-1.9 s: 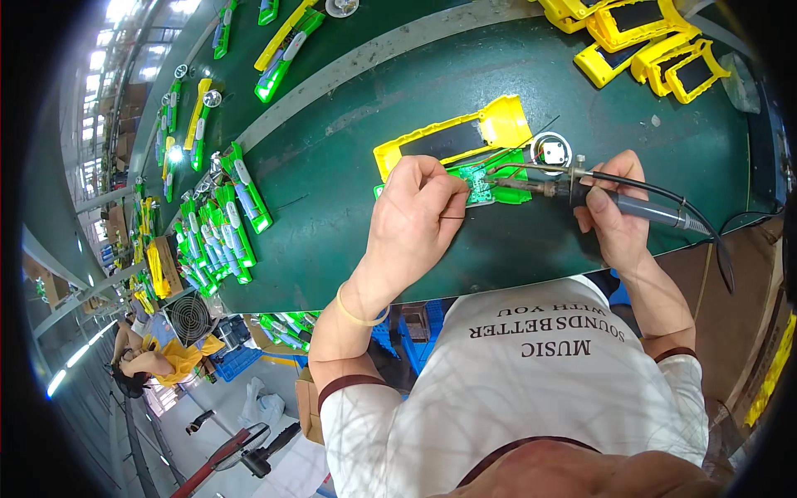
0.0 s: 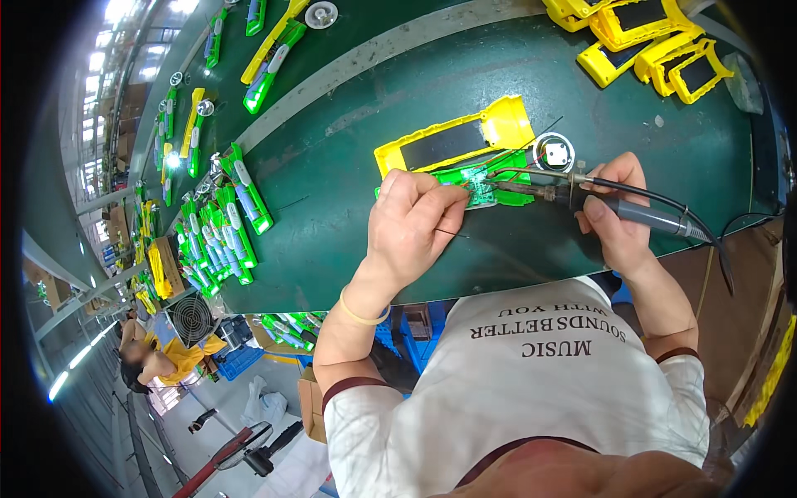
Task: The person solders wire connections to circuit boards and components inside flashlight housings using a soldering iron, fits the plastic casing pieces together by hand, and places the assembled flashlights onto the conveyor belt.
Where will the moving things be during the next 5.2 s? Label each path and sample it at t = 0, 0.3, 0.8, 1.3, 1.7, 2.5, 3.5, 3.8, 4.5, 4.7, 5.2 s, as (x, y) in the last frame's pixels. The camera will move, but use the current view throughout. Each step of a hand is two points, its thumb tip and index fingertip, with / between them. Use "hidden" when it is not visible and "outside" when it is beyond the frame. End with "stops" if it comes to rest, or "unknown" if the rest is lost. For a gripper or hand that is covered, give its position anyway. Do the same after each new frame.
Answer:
soldering iron with solder feed tube: (600, 204) (605, 203) (620, 198) (605, 197) (608, 188) (626, 214) (600, 214) (629, 203) (671, 182) (660, 183) (639, 192)
green flashlight housing with circuit board: (477, 184) (478, 186) (474, 173) (451, 175) (503, 201) (471, 172) (466, 178) (469, 179) (493, 182) (493, 182) (461, 206)
yellow casing with solar panel: (452, 141) (452, 141) (452, 141) (452, 141) (452, 141) (452, 141) (452, 141) (452, 141) (452, 141) (452, 141) (472, 162)
left hand: (458, 203)/(459, 194) (458, 204)/(458, 196) (437, 198)/(439, 189) (414, 211)/(408, 160) (455, 199)/(465, 157) (431, 198)/(451, 187) (450, 212)/(466, 204) (450, 212)/(467, 200) (498, 158)/(488, 139) (489, 168)/(487, 157) (481, 181)/(478, 167)
right hand: (585, 201)/(601, 186) (591, 199)/(604, 185) (569, 191)/(585, 177) (565, 183)/(580, 173) (570, 178)/(582, 169) (585, 208)/(605, 192) (573, 215)/(594, 197) (620, 199)/(624, 183) (691, 184)/(681, 175) (681, 183)/(673, 176) (654, 191)/(651, 177)

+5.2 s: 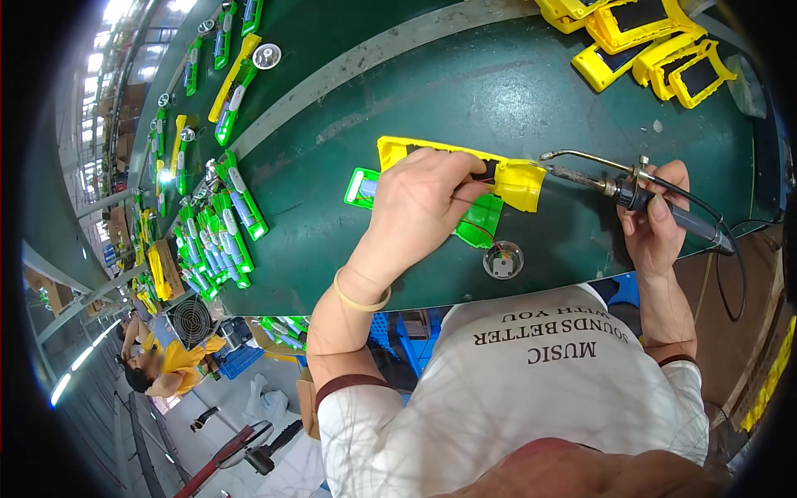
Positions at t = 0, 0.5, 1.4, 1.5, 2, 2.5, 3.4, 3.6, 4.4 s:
soldering iron with solder feed tube: (643, 200) (644, 202) (611, 214) (603, 210) (631, 183) (610, 161) (562, 195) (550, 200) (606, 189)
green flashlight housing with circuit board: (458, 214) (473, 219) (472, 212) (472, 213) (475, 213) (497, 224) (451, 223) stops
yellow casing with solar panel: (471, 167) (486, 164) (486, 165) (486, 165) (486, 165) (497, 175) (464, 173) (462, 174) (472, 178)
left hand: (479, 187)/(476, 172) (487, 177)/(481, 167) (473, 182)/(480, 174) (475, 182)/(479, 174) (478, 177)/(479, 170) (498, 189)/(495, 186) (417, 192)/(419, 181) (416, 186)/(421, 175) (412, 180)/(411, 181)
right hand: (658, 200)/(655, 185) (659, 204)/(656, 189) (587, 210)/(610, 197) (583, 207)/(605, 195) (638, 189)/(640, 174) (611, 155)/(609, 144) (553, 201)/(574, 179) (537, 204)/(560, 185) (615, 195)/(621, 174)

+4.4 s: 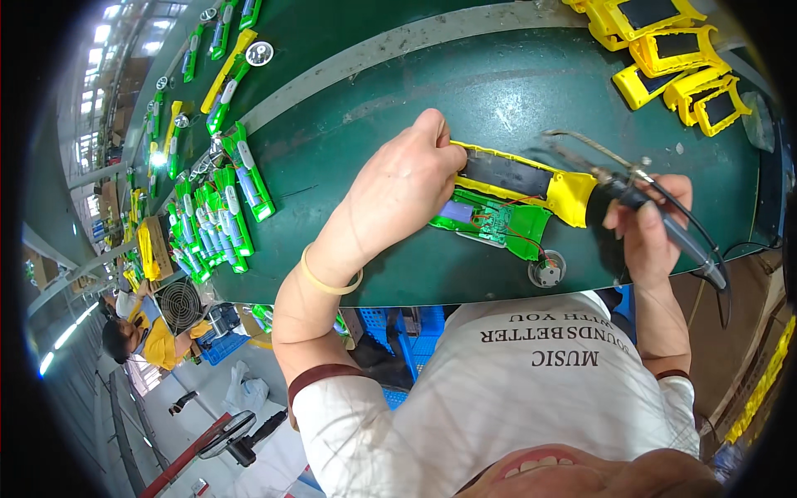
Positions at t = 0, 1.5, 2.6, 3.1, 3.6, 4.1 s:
soldering iron with solder feed tube: (636, 200) (660, 184) (749, 245) (723, 210) (683, 210) (620, 225)
green flashlight housing with circuit board: (481, 220) outside (309, 17) stops
yellow casing with solar panel: (514, 176) outside (293, 8) stops
green flashlight housing with circuit board: hidden hidden (604, 40) (506, 179) (488, 195) (479, 197)
yellow casing with solar panel: hidden outside outside (489, 120) (476, 143) (467, 134)
left hand: (446, 171)/(445, 171) (339, 2)/outside (556, 68)/(561, 15) (457, 213)/(467, 158) (429, 221)/(423, 166) (471, 208)/(475, 194)
right hand: (646, 207)/(649, 188) (670, 188)/(672, 180) (754, 271)/(755, 249) (740, 237)/(731, 206) (702, 231)/(694, 194) (625, 228)/(635, 202)

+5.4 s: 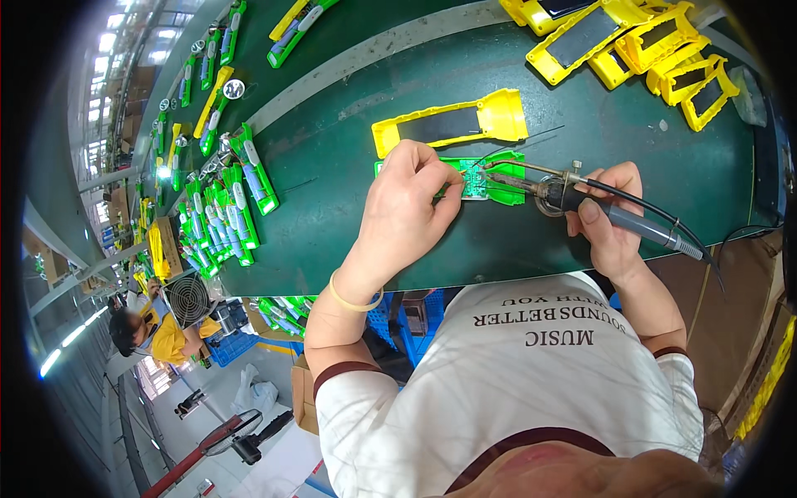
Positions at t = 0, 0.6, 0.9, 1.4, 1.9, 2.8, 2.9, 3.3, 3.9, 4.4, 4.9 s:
soldering iron with solder feed tube: (588, 205) (583, 209) (589, 210) (583, 210) (651, 177) (632, 184) (612, 184) (589, 175) (592, 163) (615, 155) (588, 130)
green flashlight housing with circuit board: (464, 178) (460, 177) (458, 176) (460, 176) (473, 181) (468, 193) (469, 196) (470, 195) (466, 195) (466, 196) (480, 205)
yellow casing with solar panel: (448, 124) (448, 124) (448, 124) (448, 124) (448, 124) (474, 147) (475, 148) (479, 147) (478, 147) (475, 148) (492, 156)
left hand: (453, 193)/(447, 182) (437, 202)/(447, 188) (442, 203)/(459, 190) (445, 204)/(462, 190) (477, 171)/(473, 155) (470, 158)/(468, 152) (471, 162)/(470, 155) (472, 162)/(475, 157) (471, 161)/(471, 157) (470, 160)/(470, 156) (484, 171)/(484, 167)
right hand: (583, 209)/(599, 191) (575, 211)/(597, 195) (577, 208)/(599, 196) (571, 209)/(591, 194) (658, 176)/(660, 168) (637, 182)/(644, 172) (615, 181)/(629, 171) (577, 170)/(596, 163) (579, 162)/(597, 152) (616, 148)/(626, 141) (587, 127)/(583, 115)

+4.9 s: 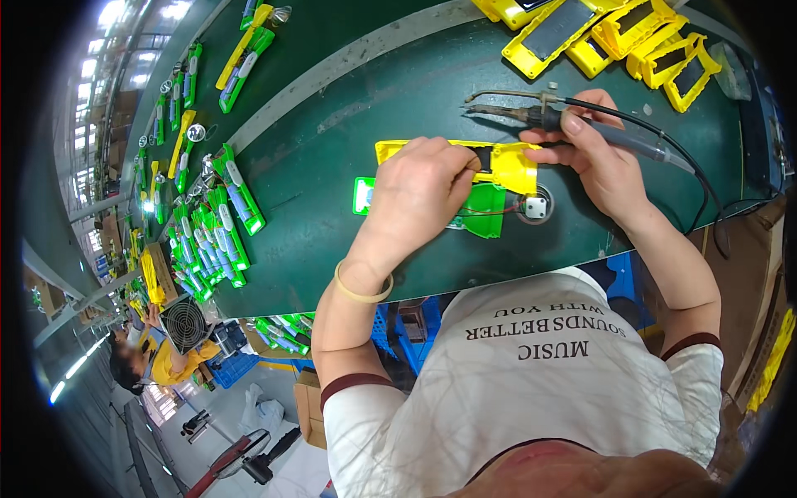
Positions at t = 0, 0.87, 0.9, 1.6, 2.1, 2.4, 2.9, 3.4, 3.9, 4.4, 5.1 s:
soldering iron with solder feed tube: (570, 123) (578, 131) (580, 131) (523, 181) (606, 161) (683, 157) (696, 172) (696, 164) (686, 153) (691, 157) (686, 161)
green flashlight housing with circuit board: (466, 209) (439, 217) (439, 217) (439, 217) (439, 217) (439, 217) (439, 217) (439, 217) (364, 128) (286, 43) (286, 43)
yellow casing with solar panel: (473, 158) (465, 168) (465, 168) (463, 167) (469, 168) (468, 170) (467, 173) (467, 167) (362, 95) (287, 13) (287, 13)
yellow casing with solar panel: (560, 29) (560, 29) (560, 29) (560, 29) (560, 29) (560, 29) (560, 29) (560, 29) (560, 29) (560, 29) (449, 58)
left hand: (467, 174)/(466, 170) (411, 189)/(402, 165) (403, 190)/(397, 169) (410, 175)/(408, 169) (408, 171)/(407, 167) (407, 172)/(405, 169) (486, 80)/(464, 68) (410, 153)/(412, 130) (349, 147)/(317, 118) outside (424, 133)/(424, 85)
right hand: (569, 120)/(565, 108) (583, 130)/(583, 124) (586, 129)/(587, 123) (503, 182)/(525, 169) (607, 159)/(613, 153) (693, 161)/(688, 151) (710, 182)/(704, 167) (711, 176)/(704, 161) (703, 165)/(698, 155) (706, 173)/(703, 176) (700, 173)/(694, 160)

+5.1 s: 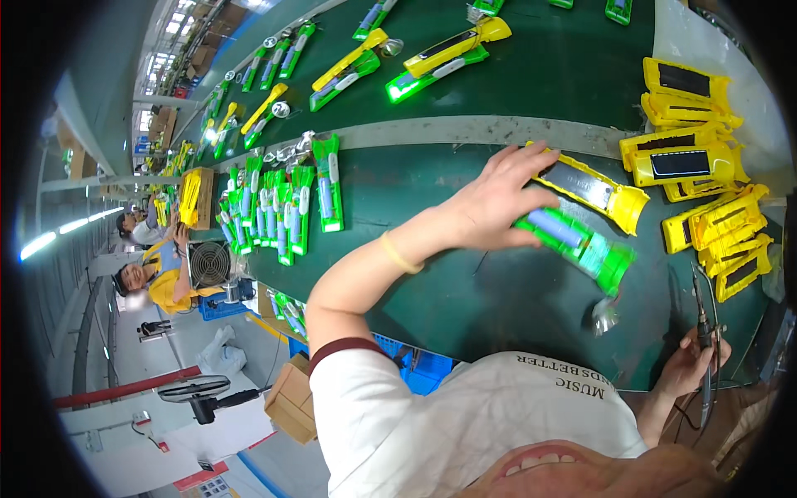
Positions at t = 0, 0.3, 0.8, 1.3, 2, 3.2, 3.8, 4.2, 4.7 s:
soldering iron with solder feed tube: (706, 339) (713, 337) (707, 327) (699, 337) (699, 343) (622, 236) (598, 237) (575, 241) (638, 249)
green flashlight housing with circuit board: (436, 73) (436, 73) (444, 62) (525, 204) (510, 253) stops
yellow casing with solar panel: (455, 46) (455, 46) (451, 43) (543, 179) (529, 162) (543, 225) (536, 215) stops
yellow casing with solar panel: (585, 187) (594, 269) (571, 306) stops
green flashlight housing with circuit board: (574, 242) (583, 315) (557, 347) stops
left hand: (533, 234)/(555, 198) (542, 309)/(569, 279) (437, 81)/(415, 47) (497, 213)/(495, 170) (446, 119)/(474, 125) (495, 213)/(496, 201) (491, 207)/(492, 202) (485, 210)/(485, 208) (485, 210)/(484, 204)
right hand: (710, 354)/(712, 340) (718, 351)/(717, 339) (711, 341)/(714, 331) (703, 348)/(708, 334) (703, 357)/(708, 342) (620, 238)/(632, 229) (586, 234)/(603, 228) (563, 240)/(584, 231) (634, 251)/(647, 245)

